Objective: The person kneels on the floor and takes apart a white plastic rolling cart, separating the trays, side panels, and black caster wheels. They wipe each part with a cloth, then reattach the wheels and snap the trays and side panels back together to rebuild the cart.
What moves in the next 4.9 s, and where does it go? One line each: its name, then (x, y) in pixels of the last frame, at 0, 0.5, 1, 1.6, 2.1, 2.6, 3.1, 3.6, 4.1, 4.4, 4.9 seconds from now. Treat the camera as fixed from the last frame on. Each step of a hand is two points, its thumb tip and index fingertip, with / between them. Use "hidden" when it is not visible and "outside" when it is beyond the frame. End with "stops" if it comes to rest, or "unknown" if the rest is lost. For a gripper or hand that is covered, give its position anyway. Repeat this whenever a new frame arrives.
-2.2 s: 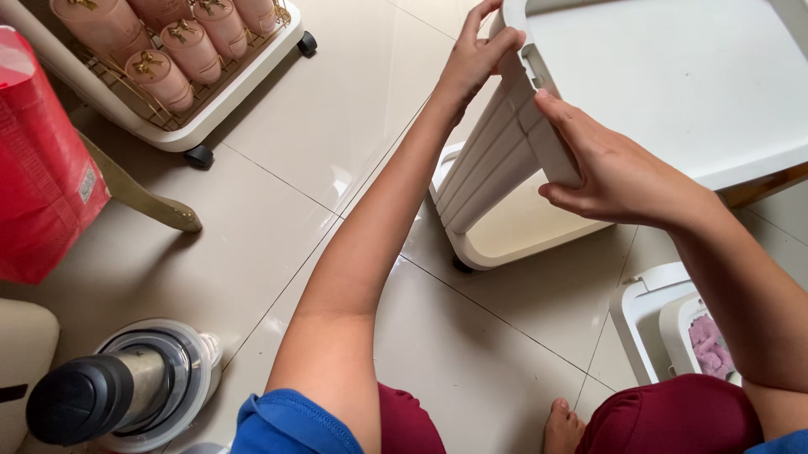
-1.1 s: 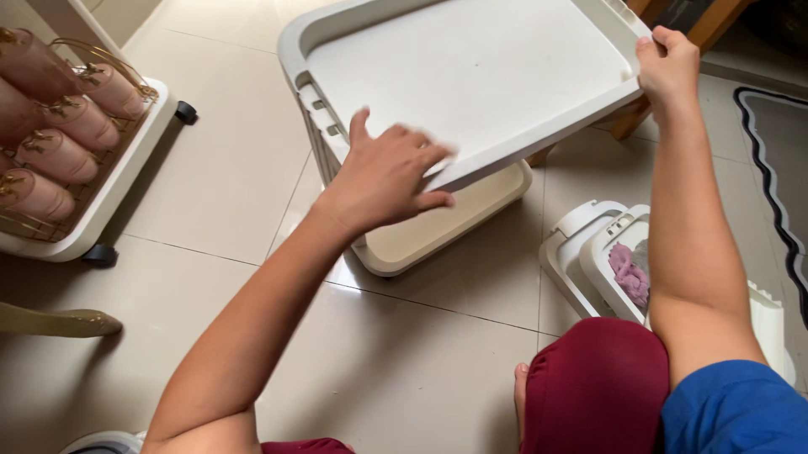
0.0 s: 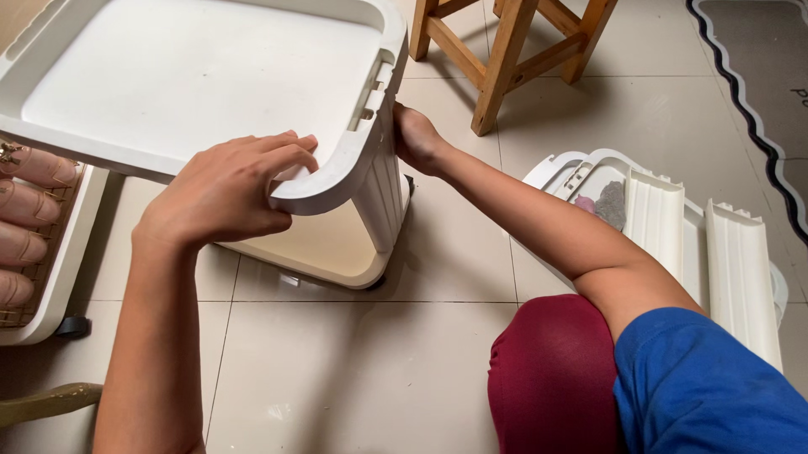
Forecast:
white plastic cart tray: (196, 73) (199, 93) (202, 63) (289, 54) (288, 58) (281, 63) (289, 68) (285, 69) (281, 74) (276, 79) (306, 67)
white wheeled cart base with upright panels: (331, 237) (358, 236) (322, 218) (351, 195) (348, 197) (335, 199) (335, 202) (327, 203) (324, 206) (329, 210) (264, 182)
left hand: (276, 213)/(307, 172) (358, 229)/(333, 130) (300, 165)/(321, 112) (311, 164)/(301, 107) (315, 164)/(315, 83) (279, 167)/(279, 93) (290, 175)/(300, 94) (282, 159)/(285, 101) (296, 176)/(280, 111) (312, 169)/(267, 119) (397, 191)/(380, 110)
right hand: (388, 100)/(370, 102) (392, 92)/(370, 104) (386, 86)/(362, 96) (376, 92)/(354, 98) (376, 97)/(357, 105) (386, 133)/(365, 76) (373, 135)/(367, 81) (367, 133)/(352, 80) (358, 133)/(352, 89) (362, 151)/(352, 101) (432, 108)/(431, 36)

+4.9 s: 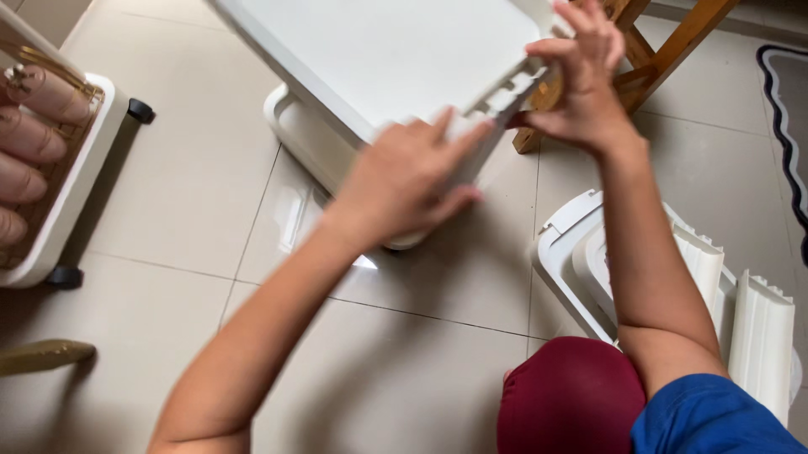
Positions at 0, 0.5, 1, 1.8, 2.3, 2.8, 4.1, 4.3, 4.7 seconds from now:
white plastic cart tray: (398, 57) (437, 165) (432, 154) (435, 153) (481, 142) stops
white wheeled cart base with upright panels: (335, 164) (423, 274) (425, 265) (430, 258) (461, 243) stops
white ribbed side panel: (698, 267) (698, 267) (698, 267) (698, 267) (698, 267) outside outside outside (802, 408)
pink and gray cloth: (638, 264) (638, 264) (638, 264) (638, 264) (638, 264) (638, 264) (681, 273) (700, 265) (695, 269)
left hand: (474, 201)/(481, 119) (309, 115)/(280, 83) (287, 131)/(262, 106) (282, 134)/(252, 104) (445, 156)/(453, 135) (618, 316)/(617, 290) (609, 303)/(607, 289) (611, 324)/(616, 305) (606, 313)/(606, 297)
right hand: (509, 121)/(533, 50) (564, 116)/(591, 92) (557, 112)/(563, 112) (556, 110)/(563, 84) (598, 269)/(612, 274) (602, 336)/(614, 341) (689, 283)/(703, 271) (687, 260)/(714, 241) (679, 268)/(702, 252)

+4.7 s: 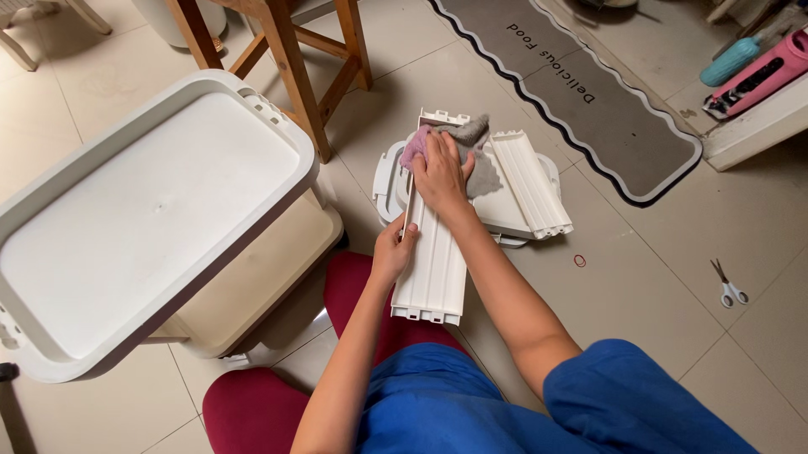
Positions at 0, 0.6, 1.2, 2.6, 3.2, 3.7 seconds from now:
white ribbed side panel: (437, 224) (458, 173) (487, 235) (418, 158) (140, 148) outside
pink and gray cloth: (444, 149) (436, 267) (420, 235) (450, 253) (425, 212) (173, 346)
left hand: (415, 226)/(413, 214) (431, 200)/(419, 183) (426, 233)/(457, 223) (390, 176)/(403, 201) (132, 208)/(149, 186) outside
right hand: (419, 163)/(427, 140) (444, 276)/(451, 274) (452, 220)/(464, 201) (467, 261)/(487, 244) (409, 229)/(419, 221) (114, 300)/(97, 274)

